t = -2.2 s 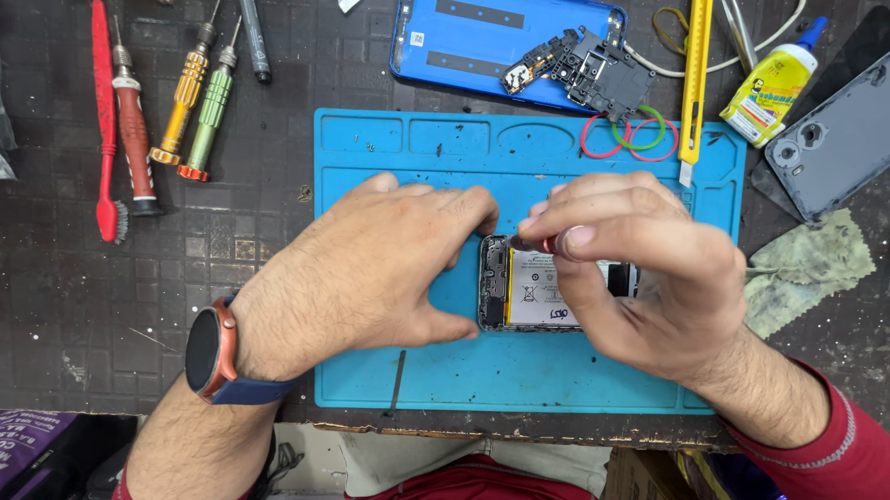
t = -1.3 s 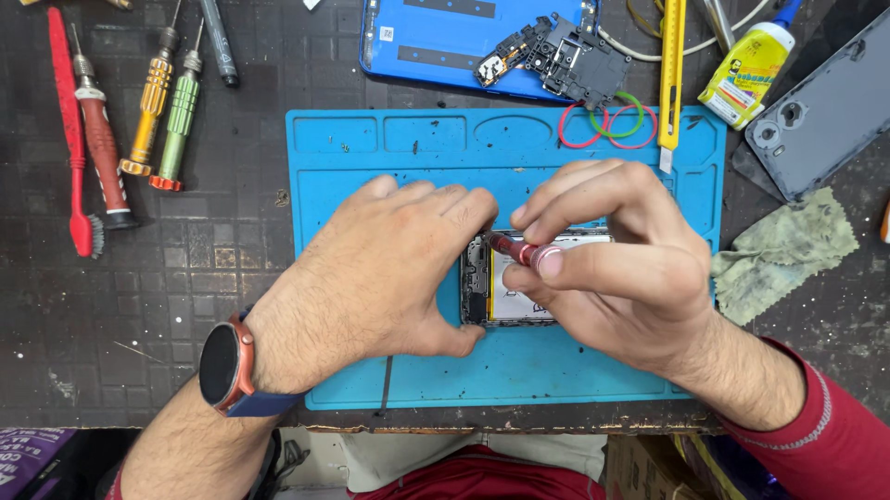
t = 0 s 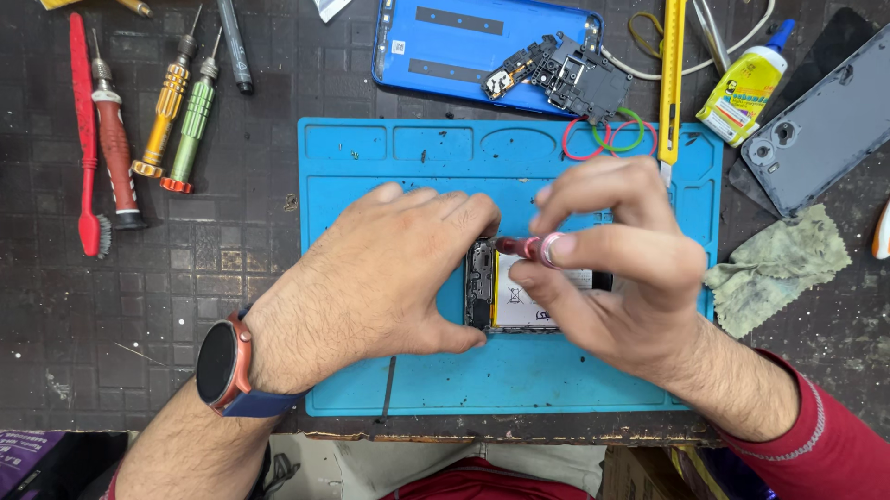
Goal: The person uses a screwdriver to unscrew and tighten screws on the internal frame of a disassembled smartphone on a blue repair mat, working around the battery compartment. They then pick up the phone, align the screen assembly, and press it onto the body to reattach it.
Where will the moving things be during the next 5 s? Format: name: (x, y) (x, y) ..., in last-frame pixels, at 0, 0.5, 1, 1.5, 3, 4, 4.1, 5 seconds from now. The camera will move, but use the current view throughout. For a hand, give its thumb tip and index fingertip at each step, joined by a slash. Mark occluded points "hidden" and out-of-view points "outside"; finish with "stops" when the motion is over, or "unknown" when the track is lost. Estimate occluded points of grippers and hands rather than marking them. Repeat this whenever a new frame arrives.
red metal precision screwdriver with silver cap: (528, 247) (537, 239) (533, 248) (562, 237) (516, 251) (503, 241) (494, 245) (507, 244)
left hand: (473, 345)/(475, 237) (471, 343)/(473, 236) (470, 344)/(472, 234) (484, 274)/(475, 231) (466, 236)/(451, 218) stops
right hand: (511, 265)/(555, 248) (546, 234)/(589, 218) (514, 259)/(563, 242) (572, 236)/(649, 206) (496, 268)/(537, 247) (507, 248)/(533, 222) (476, 271)/(514, 233) (494, 257)/(524, 235)

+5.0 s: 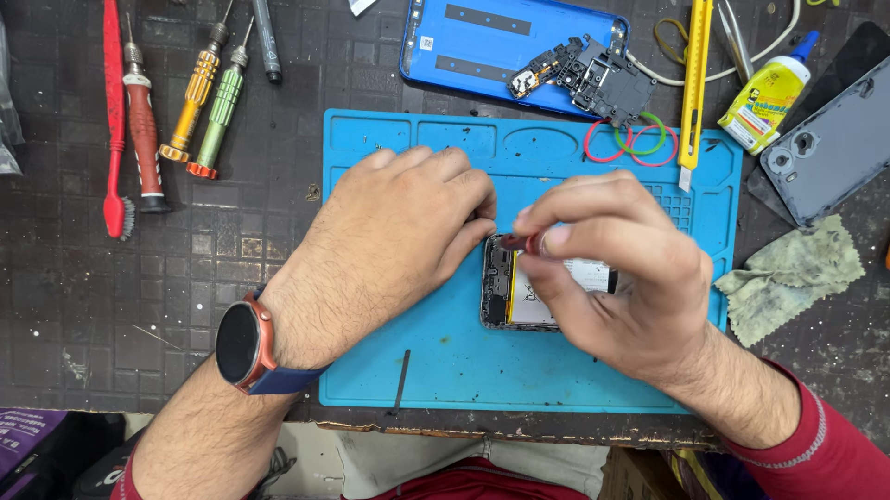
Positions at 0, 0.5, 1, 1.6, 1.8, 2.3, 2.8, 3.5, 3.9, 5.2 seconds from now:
red metal precision screwdriver with silver cap: (528, 243) (526, 242) (534, 237) (533, 247) (539, 240) (538, 246) (547, 236) (545, 233) (549, 234) (637, 188)
left hand: (482, 233)/(471, 215) (478, 233)/(467, 215) (483, 233)/(469, 212) (483, 234)/(469, 217) (483, 234)/(469, 214) (483, 234)/(469, 214) (476, 234)/(465, 213) (480, 251)/(472, 232) (480, 251)/(474, 233) (474, 249)/(469, 243)
right hand: (513, 256)/(548, 234) (529, 260)/(556, 241) (531, 247)/(568, 230) (523, 258)/(568, 241) (537, 258)/(575, 244) (518, 264)/(563, 243) (551, 236)/(590, 221) (550, 234)/(597, 223) (550, 241)/(592, 219) (653, 196)/(734, 160)

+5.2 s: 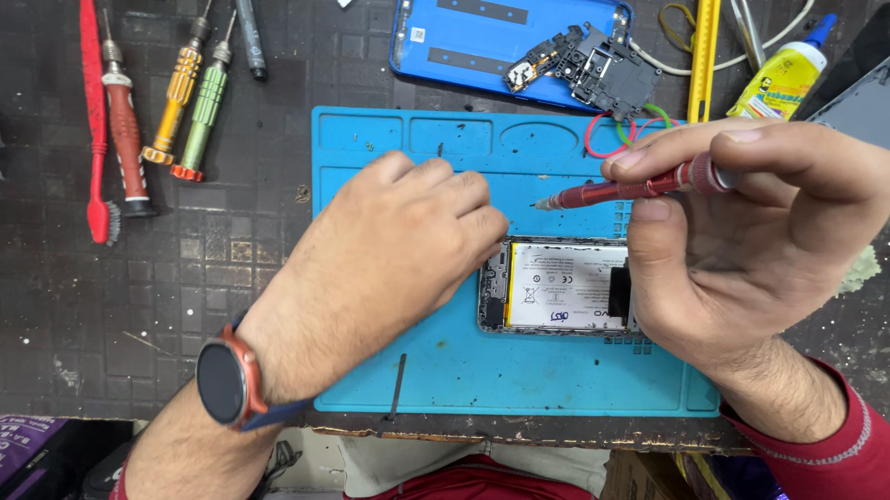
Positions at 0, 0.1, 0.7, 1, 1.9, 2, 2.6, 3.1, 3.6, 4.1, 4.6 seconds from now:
red metal precision screwdriver with silver cap: (637, 187) (645, 184) (671, 165) (683, 165) (646, 185) (643, 187) (542, 289) (533, 299) (533, 301) (514, 330) (519, 328)
left hand: (468, 251)/(462, 244) (464, 255)/(464, 247) (468, 251)/(472, 238) (418, 156)/(414, 141) (372, 128)/(365, 114) (375, 127)/(370, 115) (472, 341)/(522, 242) (473, 341)/(519, 239) (473, 339)/(517, 241) (478, 329)/(516, 242) (474, 337)/(515, 239)
right hand: (654, 196)/(741, 159) (662, 192)/(751, 154) (689, 174)/(779, 119) (685, 177)/(780, 126) (662, 191)/(751, 145) (657, 193)/(751, 148) (541, 302)/(575, 265) (531, 316)/(563, 279) (531, 316)/(565, 279) (503, 330)/(519, 330) (511, 326)/(541, 327)

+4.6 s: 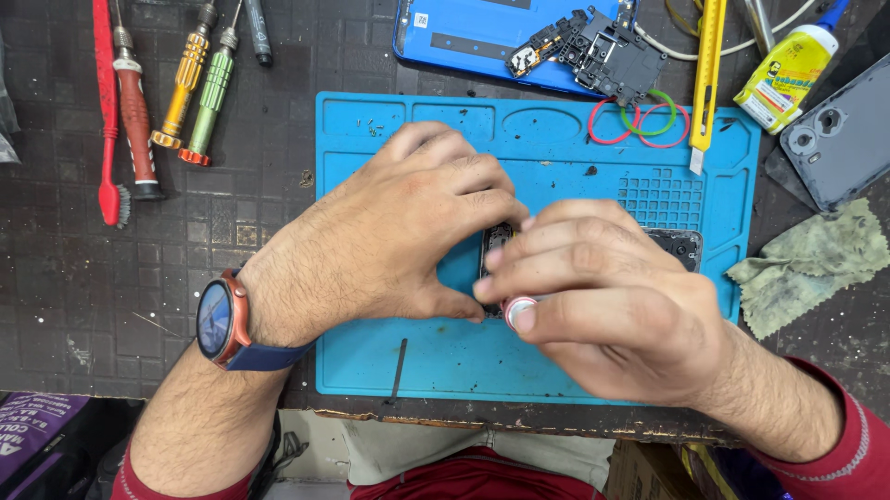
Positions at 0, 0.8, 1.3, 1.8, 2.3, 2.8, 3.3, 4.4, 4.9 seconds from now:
red metal precision screwdriver with silver cap: (513, 307) (520, 306) (521, 303) (517, 303) (528, 286) (524, 297) (523, 310) (628, 234) (530, 301)
left hand: (472, 322)/(514, 224) (471, 324)/(517, 222) (471, 322)/(514, 225) (464, 321)/(519, 226) (464, 318)/(513, 225) (461, 317)/(513, 222) (459, 310)/(511, 215) (402, 138)/(395, 130) (396, 134)/(396, 113)
right hand: (506, 307)/(533, 305) (500, 330)/(535, 330) (515, 304)/(528, 312) (501, 328)/(536, 312) (515, 298)/(543, 292) (527, 299)/(536, 308) (510, 320)/(540, 325) (641, 239)/(754, 193) (532, 310)/(550, 278)

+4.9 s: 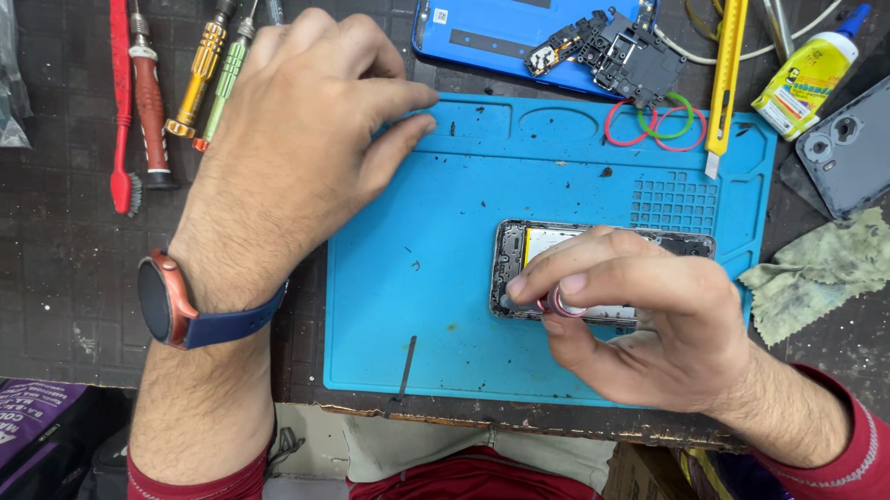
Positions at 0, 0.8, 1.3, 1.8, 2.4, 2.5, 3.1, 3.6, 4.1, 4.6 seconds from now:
red metal precision screwdriver with silver cap: (545, 301) (531, 337) (492, 408) (515, 358) (517, 348) (514, 352) (528, 339) (528, 342) (521, 330) (523, 349)
left hand: (413, 131)/(414, 110) (464, 172)/(456, 144) (474, 186)/(470, 156) (473, 190)/(473, 157) (477, 189)/(477, 152) (475, 189)/(476, 152) (475, 188)/(476, 150) (479, 192)/(483, 157) (481, 194)/(481, 162) (481, 205)/(485, 166)
right hand: (546, 310)/(568, 279) (519, 356)/(537, 341) (491, 426)/(477, 449) (506, 381)/(517, 380) (507, 358)/(523, 368) (511, 365)/(523, 375) (519, 350)/(542, 360) (524, 334)/(539, 350) (524, 347)/(540, 355) (514, 381)/(544, 388)

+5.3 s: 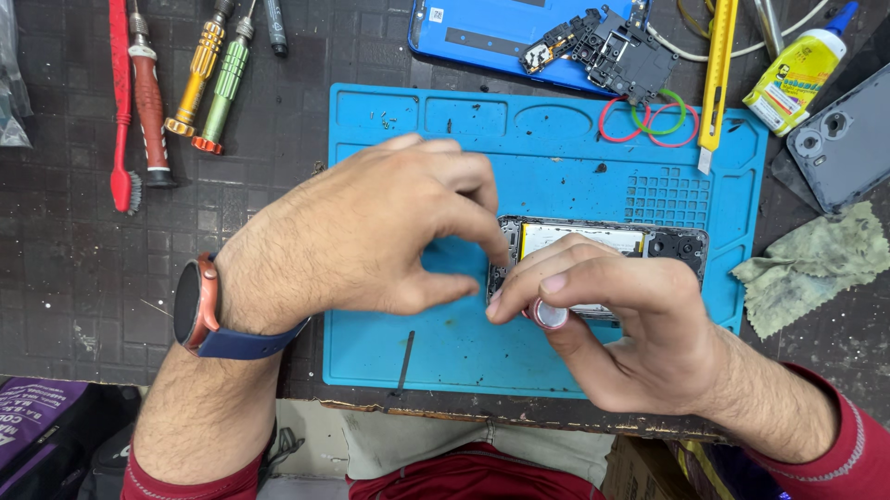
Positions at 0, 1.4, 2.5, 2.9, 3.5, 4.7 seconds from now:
red metal precision screwdriver with silver cap: (540, 310) (745, 144) (541, 306) (537, 309) (538, 324) (541, 323)
left hand: (465, 295)/(490, 269) (422, 130)/(405, 126) (416, 144)/(417, 115) (421, 146)/(422, 117) (422, 166)/(427, 131) (477, 316)/(517, 214)
right hand: (544, 308)/(560, 281) (787, 142)/(776, 136) (536, 326)/(572, 282) (530, 333)/(560, 301) (521, 345)/(550, 330) (523, 339)/(552, 333)

